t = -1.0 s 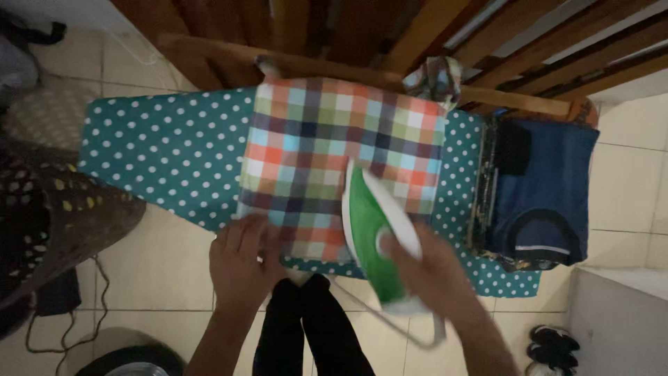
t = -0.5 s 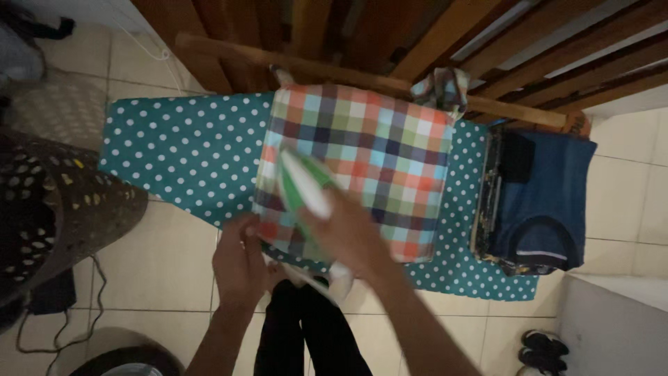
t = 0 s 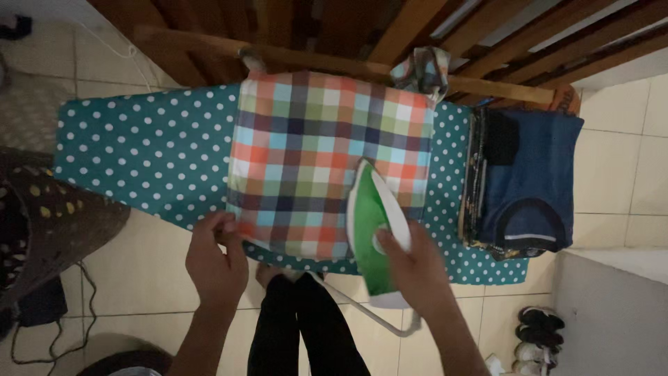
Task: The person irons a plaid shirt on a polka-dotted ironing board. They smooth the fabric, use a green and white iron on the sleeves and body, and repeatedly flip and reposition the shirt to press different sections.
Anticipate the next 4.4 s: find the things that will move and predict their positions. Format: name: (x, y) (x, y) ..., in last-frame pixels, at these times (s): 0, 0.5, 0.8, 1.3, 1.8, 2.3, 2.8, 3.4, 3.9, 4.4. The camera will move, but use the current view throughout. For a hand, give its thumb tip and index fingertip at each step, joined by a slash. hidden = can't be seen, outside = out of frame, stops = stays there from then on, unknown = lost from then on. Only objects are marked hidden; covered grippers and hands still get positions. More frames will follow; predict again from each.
green and white iron: (378, 230) (363, 258) (371, 169) (401, 228) (292, 268) (72, 130) (70, 148) stops
plaid shirt with gray hood: (330, 165) (330, 164) (332, 165) (329, 172) (314, 168) (314, 168) (334, 174) (400, 157) (357, 170) (340, 172)
left hand: (231, 225)/(225, 213) (253, 241)/(249, 231) (254, 243)/(251, 234) (255, 248)/(247, 237) (277, 276)/(271, 284) (121, 169)/(94, 153) (128, 211)/(92, 210) (225, 39)/(231, 6) (227, 267)/(246, 240) (228, 201)/(218, 176)
right hand: (381, 230)/(392, 229) (363, 266)/(367, 247) (370, 168)/(382, 161) (403, 225)/(406, 235) (287, 309)/(297, 277) (219, 203)/(251, 189) (278, 206)/(283, 197) (489, 158)/(496, 141) (449, 247)/(435, 238) (432, 225)/(430, 212)

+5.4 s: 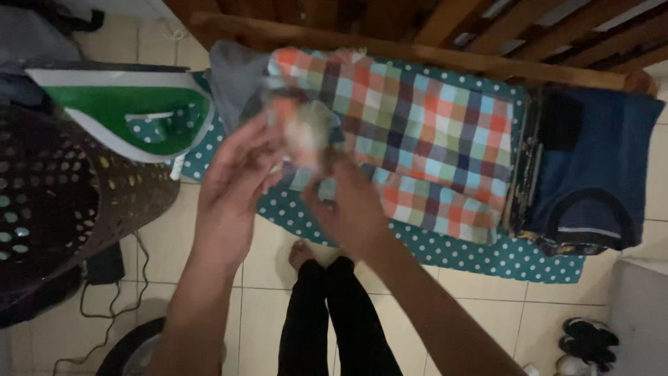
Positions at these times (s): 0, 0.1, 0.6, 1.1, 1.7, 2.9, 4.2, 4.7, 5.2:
plaid shirt with gray hood: (371, 141) (369, 142) (364, 143) (366, 147) (353, 144) (353, 147) (367, 138) (392, 151) (381, 147)
left hand: (255, 169)/(259, 146) (261, 156)/(258, 135) (244, 182)/(236, 179) (301, 201)/(297, 185) (328, 199)/(304, 159) (252, 181)/(255, 173) (296, 211)/(304, 191) (309, 105)/(307, 81) (302, 34)/(297, 5)
right hand: (310, 184)/(322, 160) (335, 172)/(346, 144) (399, 236)/(397, 225) (443, 223)/(454, 206) (393, 85)/(379, 101) (483, 216)/(477, 226) (464, 227)/(457, 194) (483, 149)/(481, 126) (480, 122)/(484, 110)

